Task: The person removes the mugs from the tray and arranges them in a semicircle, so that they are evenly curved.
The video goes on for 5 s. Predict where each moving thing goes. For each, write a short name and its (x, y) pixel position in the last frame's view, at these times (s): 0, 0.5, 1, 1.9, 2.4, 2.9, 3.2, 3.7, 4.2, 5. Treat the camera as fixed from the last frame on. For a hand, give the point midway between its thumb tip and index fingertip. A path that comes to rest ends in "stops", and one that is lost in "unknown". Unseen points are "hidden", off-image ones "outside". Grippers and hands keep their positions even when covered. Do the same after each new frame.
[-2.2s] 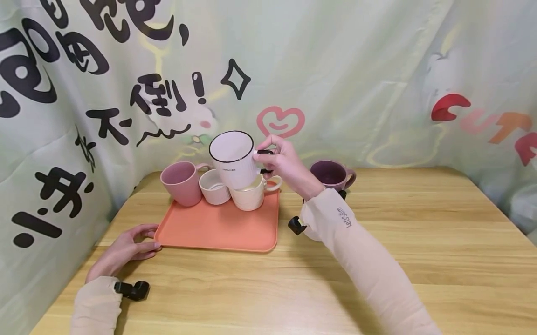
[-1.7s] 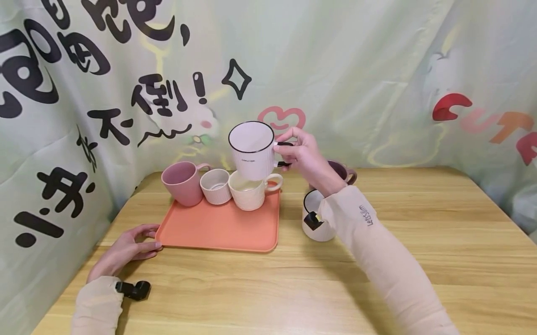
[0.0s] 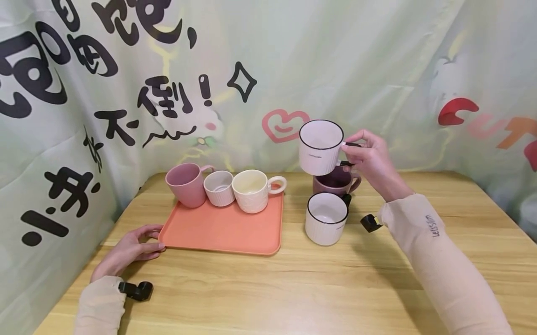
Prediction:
white mug with black rim and handle: (320, 147) (337, 148) (350, 144) (357, 148) (350, 159) (347, 166) (349, 166) stops
right hand: (348, 145) (364, 146) (378, 143) (382, 149) (372, 162) (370, 172) (369, 174) (374, 172) (375, 171) (378, 174)

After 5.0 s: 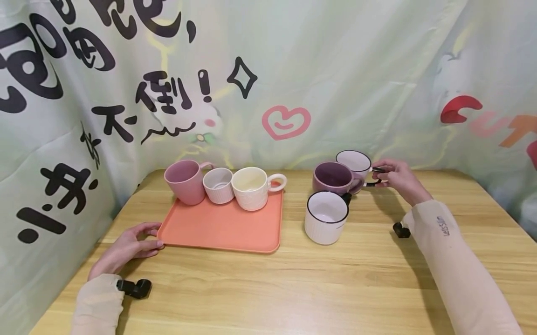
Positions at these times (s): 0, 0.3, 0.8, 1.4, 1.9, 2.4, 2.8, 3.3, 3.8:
right hand: (379, 172) (380, 173) (379, 153) (361, 131) (334, 136) (308, 142) (289, 151) (276, 162) (266, 176)

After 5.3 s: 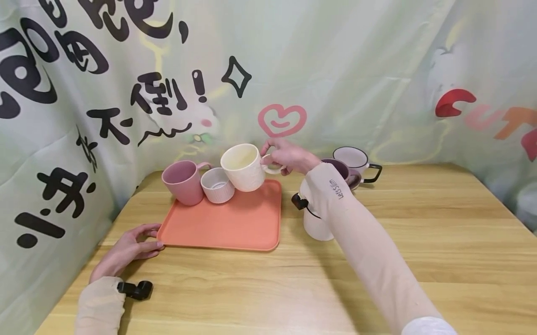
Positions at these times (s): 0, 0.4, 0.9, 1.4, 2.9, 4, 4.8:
cream mug with round handle: (243, 167) (245, 165) (254, 160) (274, 156) (329, 144) (373, 136) (397, 140)
right hand: (265, 159) (268, 158) (281, 156) (301, 155) (358, 146) (402, 141) (422, 150)

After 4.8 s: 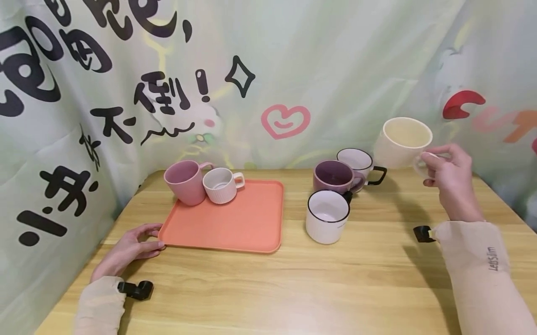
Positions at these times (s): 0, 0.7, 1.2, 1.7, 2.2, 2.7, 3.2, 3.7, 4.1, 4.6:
cream mug with round handle: (403, 142) (406, 147) (397, 158) (391, 167) stops
right hand: (429, 153) (432, 158) (420, 166) (412, 174) (410, 176) (411, 177) (413, 177) (418, 180) (420, 167) (379, 128)

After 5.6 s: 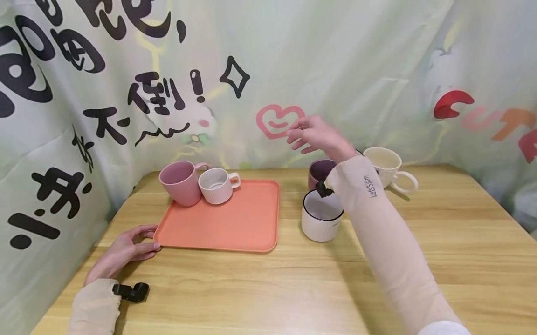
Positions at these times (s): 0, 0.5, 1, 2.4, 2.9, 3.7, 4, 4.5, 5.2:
small white ribbed mug: (215, 186) (215, 186) (215, 186) (215, 186) (215, 186) (218, 189) (219, 189) (219, 183) (225, 173)
right hand: (291, 135) (273, 144) (262, 154) (237, 173) (236, 177) (234, 183) (235, 183) (237, 180) (245, 169)

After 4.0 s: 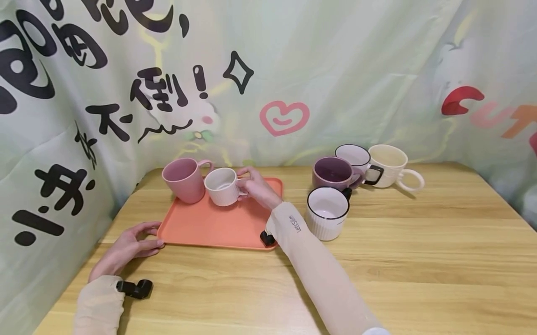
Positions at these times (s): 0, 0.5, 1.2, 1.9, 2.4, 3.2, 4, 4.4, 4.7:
small white ribbed mug: (222, 186) (222, 181) (228, 171) (248, 156) (269, 151) (307, 146) (368, 137) (400, 138) (420, 142)
right hand: (239, 180) (240, 178) (249, 167) (271, 151) (294, 146) (335, 147) (397, 140) (432, 145) (453, 149)

